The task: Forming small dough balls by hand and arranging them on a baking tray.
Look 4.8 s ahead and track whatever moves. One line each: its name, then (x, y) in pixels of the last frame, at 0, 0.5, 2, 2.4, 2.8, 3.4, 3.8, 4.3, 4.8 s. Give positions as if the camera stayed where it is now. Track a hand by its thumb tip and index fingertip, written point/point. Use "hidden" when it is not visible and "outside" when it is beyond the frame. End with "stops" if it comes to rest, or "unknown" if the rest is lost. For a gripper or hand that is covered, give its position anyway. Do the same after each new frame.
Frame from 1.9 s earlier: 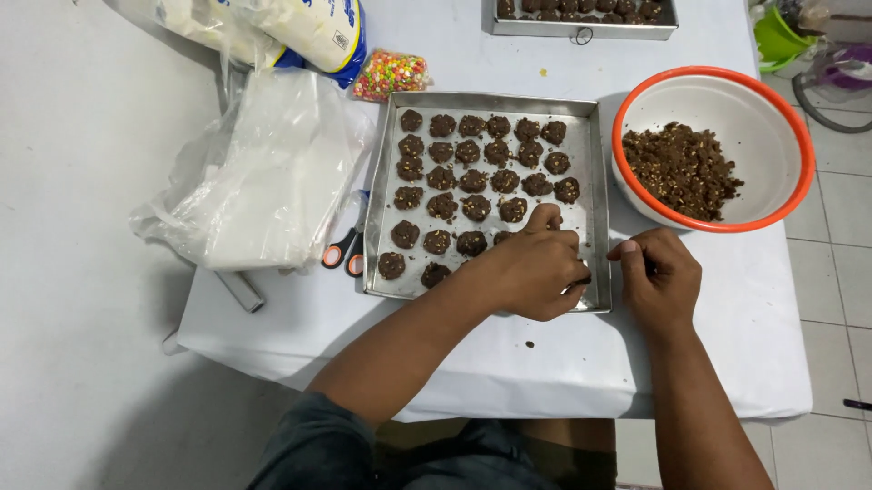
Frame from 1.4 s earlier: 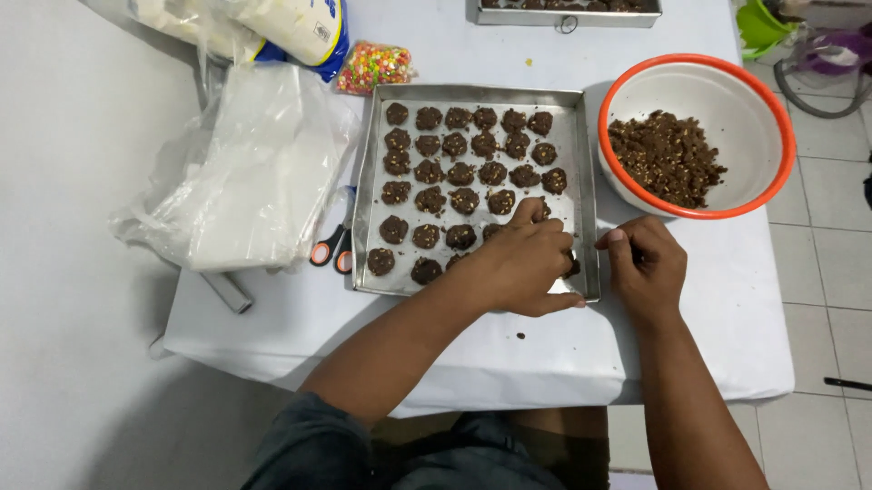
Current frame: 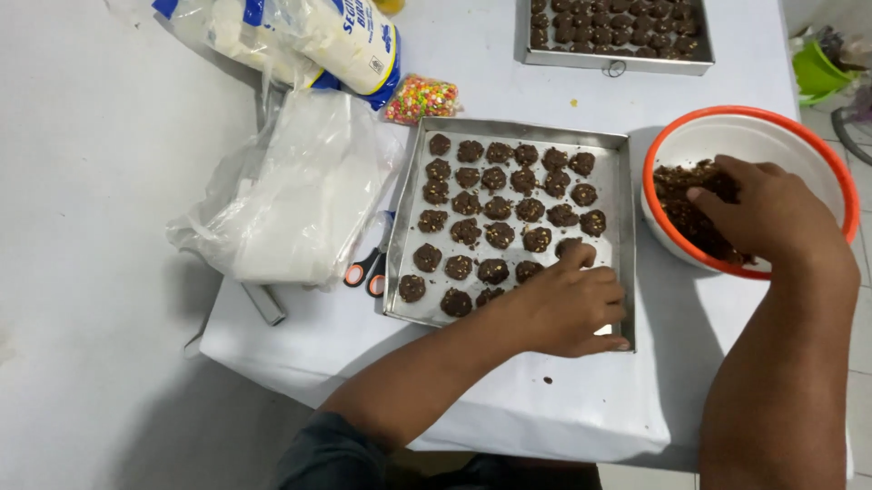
left hand: (626, 344)/(604, 318) (636, 345)/(610, 323) (652, 359)/(625, 344) (657, 369)/(629, 355) (665, 386)/(635, 370) (664, 382)/(634, 365) (669, 381)/(638, 365) (671, 382)/(648, 365) (670, 382)/(648, 365)
right hand: (697, 192)/(716, 165) (696, 207)/(692, 184) (734, 182)/(755, 192) (738, 175)/(760, 197) (725, 178)/(731, 167) (675, 204)/(660, 200) (683, 227)/(656, 216) (669, 223)/(642, 216) (674, 224)/(651, 211)

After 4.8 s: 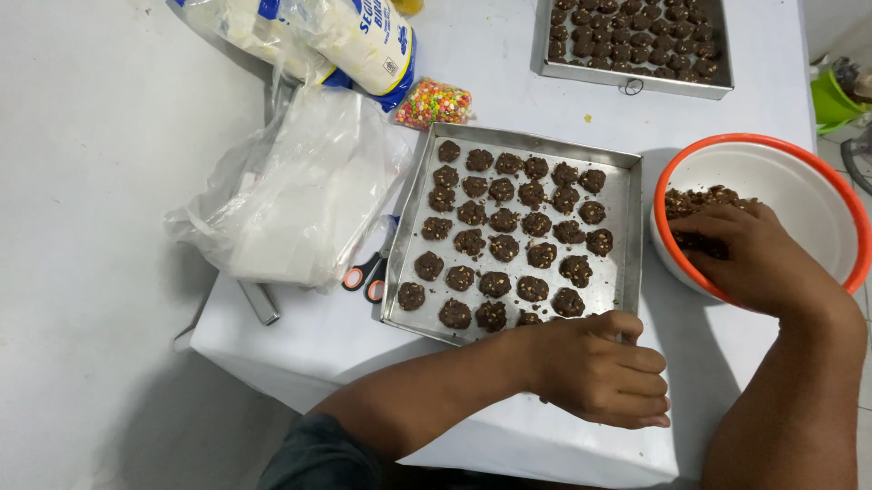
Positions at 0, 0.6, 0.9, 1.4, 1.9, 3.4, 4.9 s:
right hand: (682, 249)/(660, 234) (686, 246)/(665, 235) (685, 243)/(665, 231) (690, 241)/(674, 228) (689, 244)/(676, 234) (682, 257)/(671, 252) (691, 266)/(674, 254)

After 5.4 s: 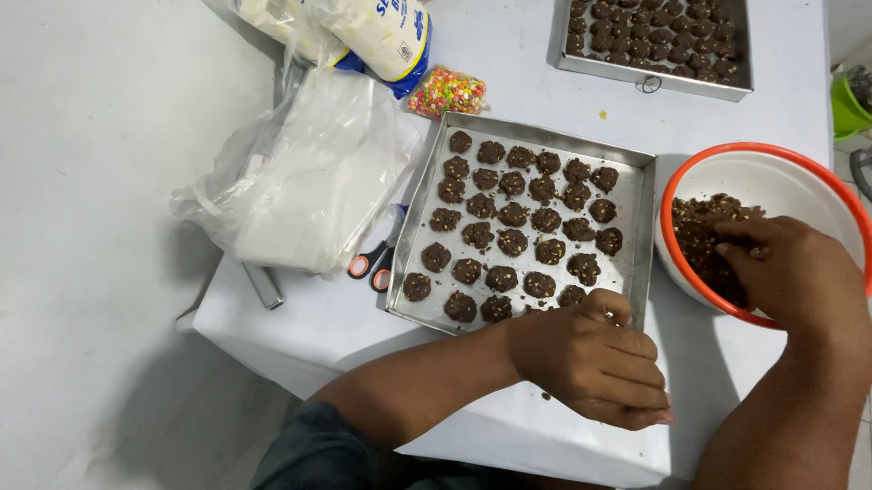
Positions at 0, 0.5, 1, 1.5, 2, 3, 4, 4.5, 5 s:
chocolate nut dough ball: hidden hidden hidden hidden (747, 264) (751, 265) (776, 224) (786, 224) (771, 222)
left hand: (674, 418)/(659, 399) (674, 418)/(658, 398) (674, 416)/(659, 397) (675, 412)/(658, 396) (675, 413)/(657, 393) (674, 412)/(656, 395) (674, 413)/(655, 396) (679, 381)/(665, 381) (607, 239)/(643, 226)
right hand: (729, 248)/(717, 230) (722, 241)/(725, 222) (725, 244)/(734, 217) (730, 260)/(735, 242) (732, 277)/(744, 255) (733, 279)/(752, 254) (775, 222)/(788, 200) (796, 212)/(805, 198) (768, 219)/(779, 201)

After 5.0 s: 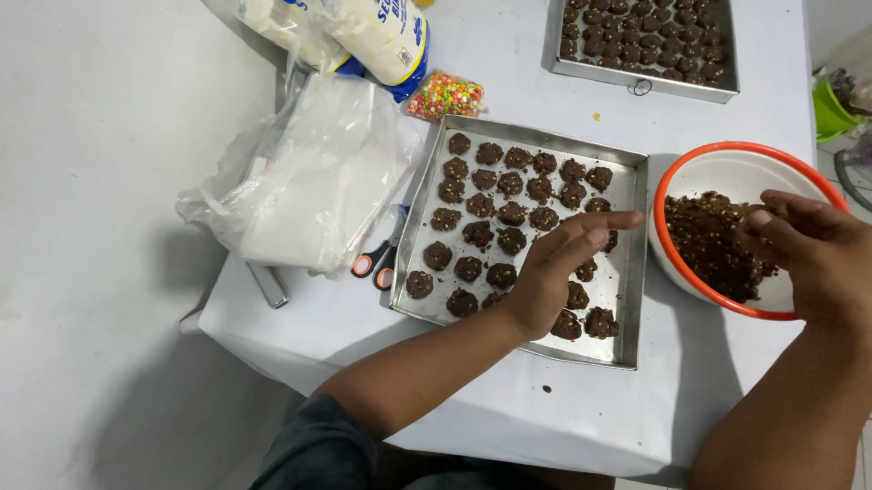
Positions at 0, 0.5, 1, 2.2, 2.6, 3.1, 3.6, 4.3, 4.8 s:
chocolate nut dough ball: (756, 218) (762, 213) (553, 272) hidden (528, 319) (524, 311) (520, 304) (476, 290) (460, 293)
left hand: (599, 234)/(634, 222) (510, 194)/(577, 166) (518, 215)/(586, 193) (505, 269)/(566, 261) (488, 242)/(558, 235) (495, 254)/(542, 243) (489, 239)/(535, 227) (469, 238)/(483, 265) (449, 241)/(465, 267)
right hand: (753, 214)/(764, 197) (755, 224)/(755, 196) (567, 288)/(539, 254) (540, 362)/(515, 339) (527, 349)/(518, 329) (522, 338)/(507, 316) (549, 321)/(527, 299) (811, 228)/(795, 215) (684, 218)/(687, 205)

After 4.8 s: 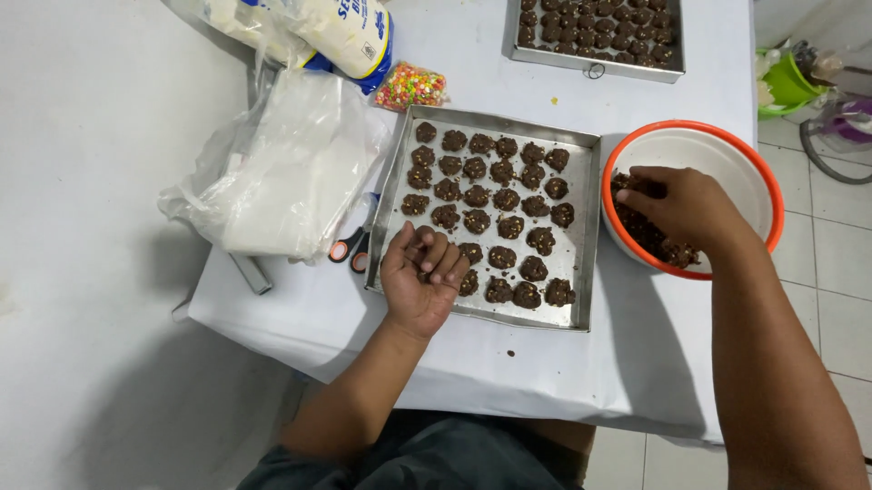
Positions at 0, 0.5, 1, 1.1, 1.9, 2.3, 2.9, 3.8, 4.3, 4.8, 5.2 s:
chocolate nut dough ball: (424, 269) (425, 275) (424, 274) (424, 274) (426, 276) (425, 280) (423, 278) (427, 276) (423, 275) (450, 258) (498, 269)
left hand: (412, 224)/(426, 246) (416, 229)/(432, 252) (422, 232)/(434, 252) (422, 233)/(435, 252) (424, 235)/(438, 254) (422, 236)/(437, 254) (420, 235)/(433, 253) (424, 233)/(437, 250) (417, 232)/(429, 246) (421, 215)/(442, 218) (461, 214)/(505, 196)
right hand: (626, 193)/(632, 181) (620, 185)/(619, 192) (619, 175)/(634, 197) (617, 177)/(633, 198) (627, 192)/(632, 200) (629, 190)/(633, 189) (633, 170)/(630, 175) (636, 169)/(637, 164) (657, 170)/(654, 165) (696, 182)/(695, 177) (576, 249)/(570, 235)

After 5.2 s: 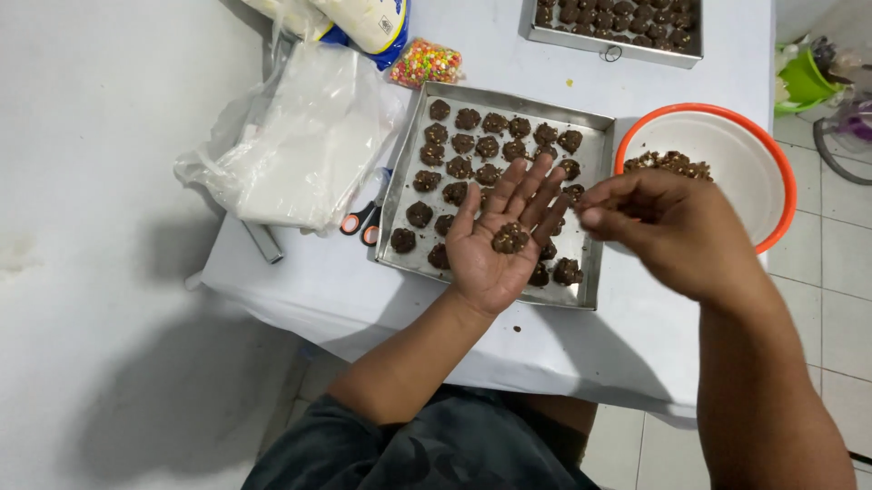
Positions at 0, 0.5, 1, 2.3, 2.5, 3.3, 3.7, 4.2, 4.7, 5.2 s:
chocolate nut dough ball: (510, 238) (519, 241) (443, 240) (431, 238) stops
left hand: (475, 183)/(520, 165) (485, 189)/(536, 177) (409, 191)/(454, 183) (397, 192)/(438, 184) stops
right hand: (589, 219)/(584, 204) (585, 202)/(579, 192) (726, 189)/(723, 182) (700, 209)/(693, 202) (682, 212)/(686, 216) (706, 214)/(689, 203) (696, 210)/(693, 201) (708, 205)/(709, 198) (716, 218)/(705, 219) (696, 241)/(708, 238)

